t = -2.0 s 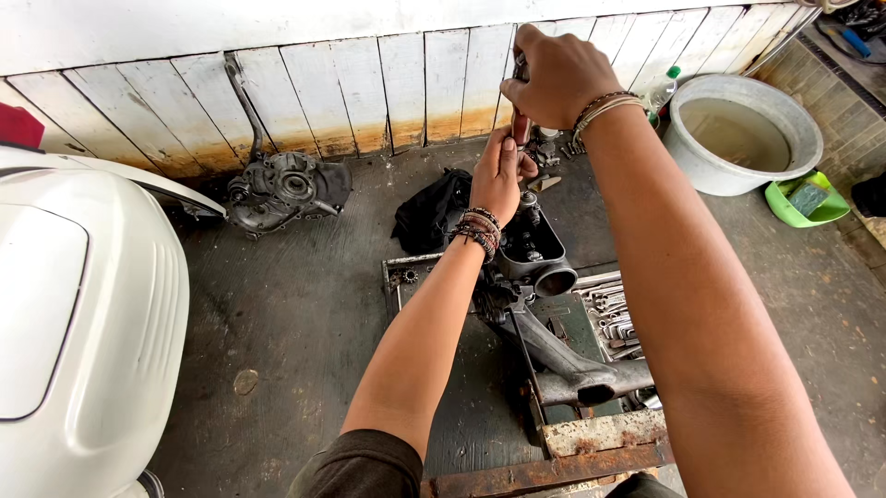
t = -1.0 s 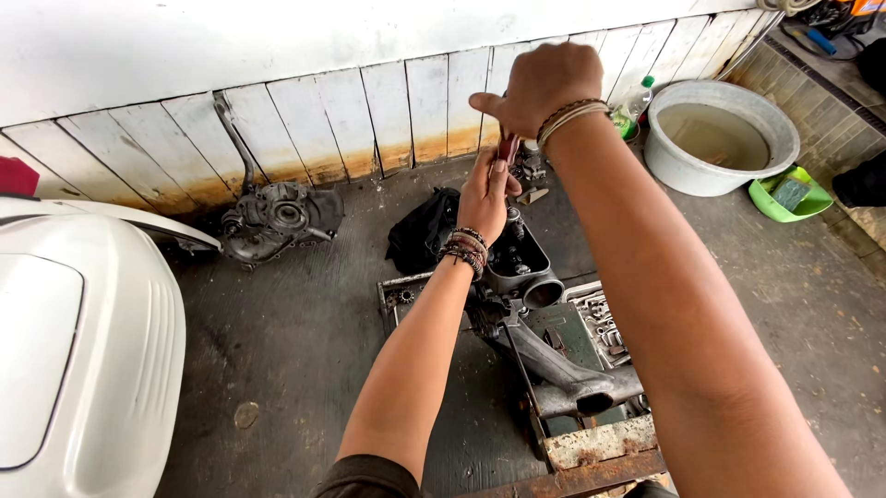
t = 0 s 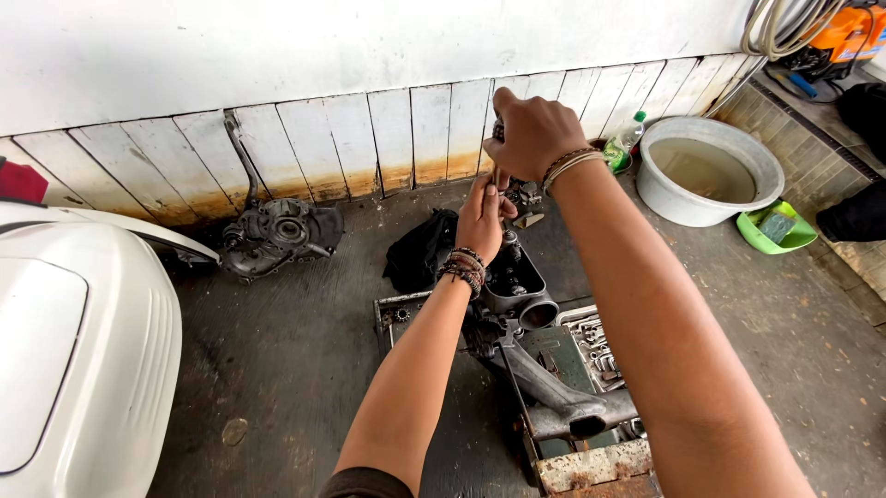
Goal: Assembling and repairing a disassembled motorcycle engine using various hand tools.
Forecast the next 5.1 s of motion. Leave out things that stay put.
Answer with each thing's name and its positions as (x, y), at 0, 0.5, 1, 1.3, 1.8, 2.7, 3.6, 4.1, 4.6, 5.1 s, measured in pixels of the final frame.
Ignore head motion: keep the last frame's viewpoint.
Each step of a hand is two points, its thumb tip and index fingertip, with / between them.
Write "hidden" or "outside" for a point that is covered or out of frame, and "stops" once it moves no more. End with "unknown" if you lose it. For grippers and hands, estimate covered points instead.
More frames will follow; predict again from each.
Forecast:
left hand: (493, 185)/(505, 180) (499, 187)/(509, 184) (495, 189)/(503, 182) (485, 187)/(501, 189) (493, 189)/(501, 180) (486, 191)/(509, 195) (490, 192)/(510, 200) (485, 191)/(501, 208) stops
right hand: (486, 145)/(503, 115) (503, 145)/(509, 119) (468, 130)/(510, 119) (465, 146)/(500, 129) (479, 146)/(498, 117) (459, 145)/(526, 147) (492, 143)/(502, 119) (479, 138)/(507, 120) (465, 124)/(518, 135) (468, 144)/(501, 120)

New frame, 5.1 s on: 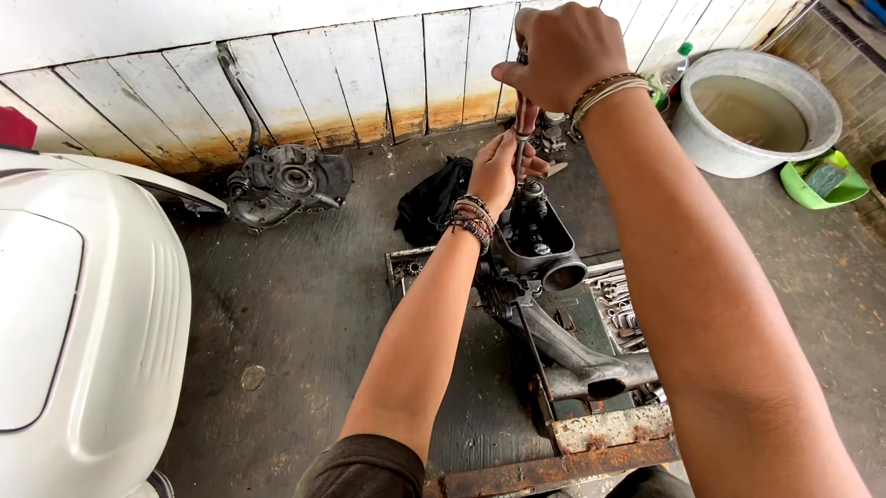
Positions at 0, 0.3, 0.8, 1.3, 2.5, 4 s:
right hand: (493, 72)/(533, 42) (528, 70)/(537, 41) (506, 76)/(533, 41) (532, 74)/(512, 66) (523, 71)/(516, 53) (521, 79)/(518, 62)

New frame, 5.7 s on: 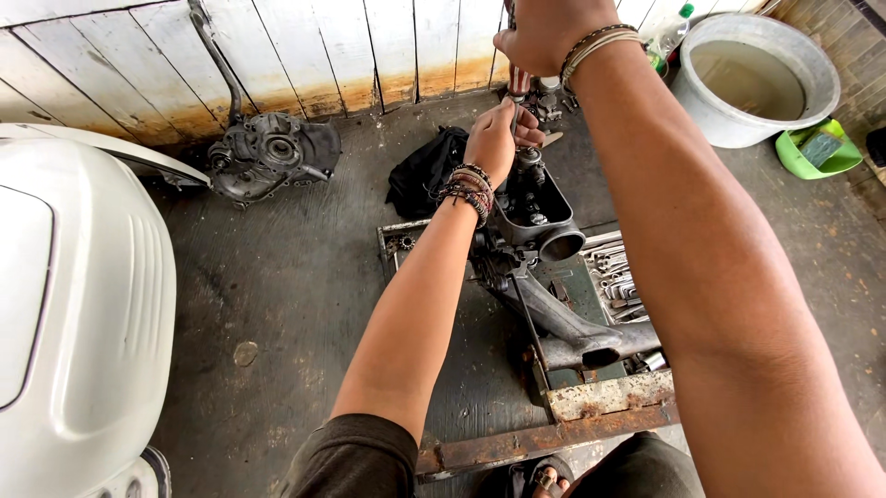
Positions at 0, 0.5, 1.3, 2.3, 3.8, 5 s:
red-handled screwdriver: (518, 83) (529, 80) (535, 83) (870, 302) (610, 474) outside
left hand: (509, 99)/(536, 127) (516, 96)/(543, 130) (520, 99)/(545, 129) (748, 291)/(796, 252) (603, 480)/(597, 469) (677, 463)/(670, 453)

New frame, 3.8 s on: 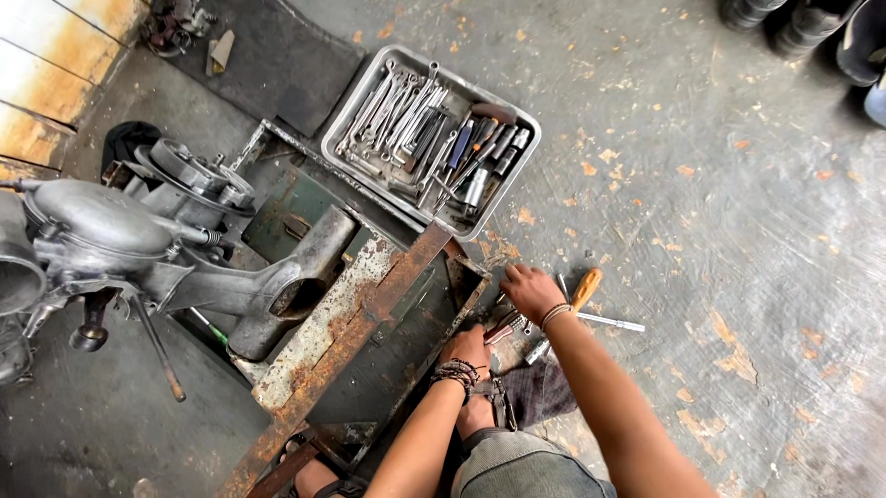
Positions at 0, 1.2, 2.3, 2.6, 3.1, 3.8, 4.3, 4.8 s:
red-handled screwdriver: (498, 331) (494, 361) hidden hidden hidden hidden hidden hidden
long brass carburetor jet: hidden (496, 265) outside outside outside outside outside outside
left hand: (487, 346)/(482, 338) (485, 310)/(480, 301) outside outside outside outside outside outside
right hand: (509, 288)/(508, 288) (498, 281)/(497, 267) outside outside outside outside outside outside

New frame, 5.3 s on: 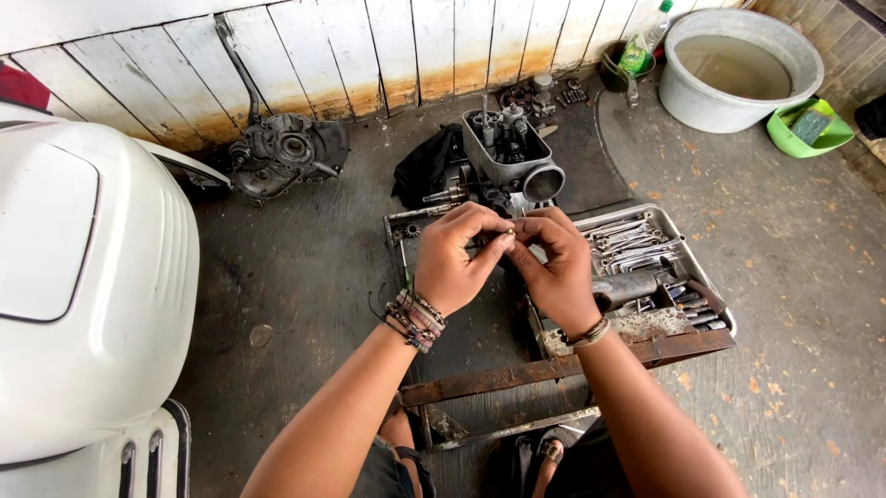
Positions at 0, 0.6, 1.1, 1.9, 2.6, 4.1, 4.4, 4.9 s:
long brass carburetor jet: (511, 231) (515, 228) (520, 224) (507, 238) (506, 233) (513, 230) (508, 220) (500, 204)
left hand: (511, 231)/(510, 229) (509, 229)/(511, 230) (505, 231)/(504, 223) (496, 234)/(504, 227) (494, 231)/(503, 229) (502, 227)/(508, 221) (500, 219)/(512, 238) (493, 215)/(511, 212)
right hand: (506, 238)/(511, 230) (511, 234)/(510, 229) (514, 228)/(523, 208) (517, 237)/(507, 231) (517, 238)/(507, 231) (511, 231)/(514, 229) (508, 228)/(510, 230) (534, 228)/(527, 221)

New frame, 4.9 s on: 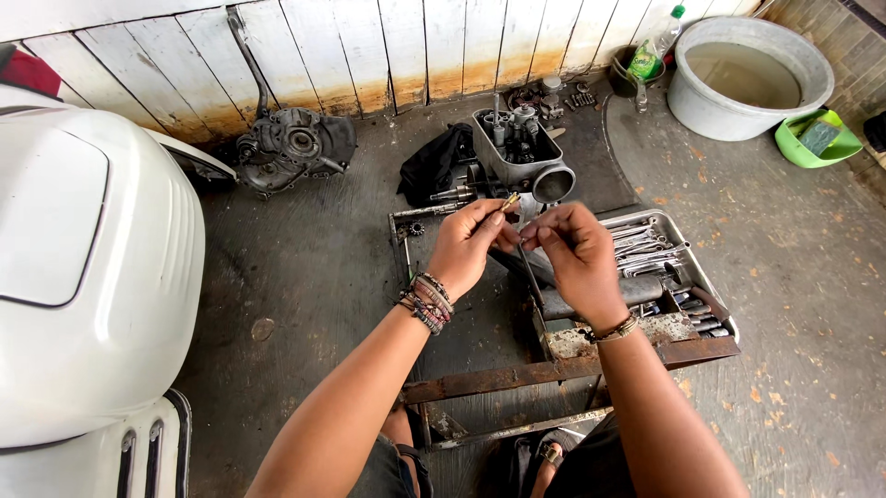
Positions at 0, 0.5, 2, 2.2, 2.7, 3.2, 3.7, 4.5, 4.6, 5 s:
long brass carburetor jet: (508, 203) (498, 204) (468, 200) (476, 203) (492, 215) (478, 205) (475, 200) (489, 209) (489, 211) (490, 178)
small brass carburetor jet: hidden (526, 232) (502, 229) (507, 232) (514, 236) (507, 229) (519, 224) (523, 227) (523, 226) (526, 188)
left hand: (501, 214)/(519, 212) (508, 221)/(504, 229) (491, 223)/(472, 219) (494, 225)/(478, 224) (498, 226)/(488, 231) (494, 224)/(479, 223) (507, 220)/(485, 222) (519, 227)/(494, 233) (516, 226)/(492, 233) (510, 187)/(494, 199)
right hand: (542, 228)/(535, 221) (535, 228)/(530, 221) (510, 235)/(508, 226) (514, 236)/(513, 228) (524, 242)/(522, 235) (513, 231)/(514, 232) (529, 220)/(515, 229) (530, 224)/(517, 230) (531, 224)/(518, 230) (526, 183)/(528, 190)

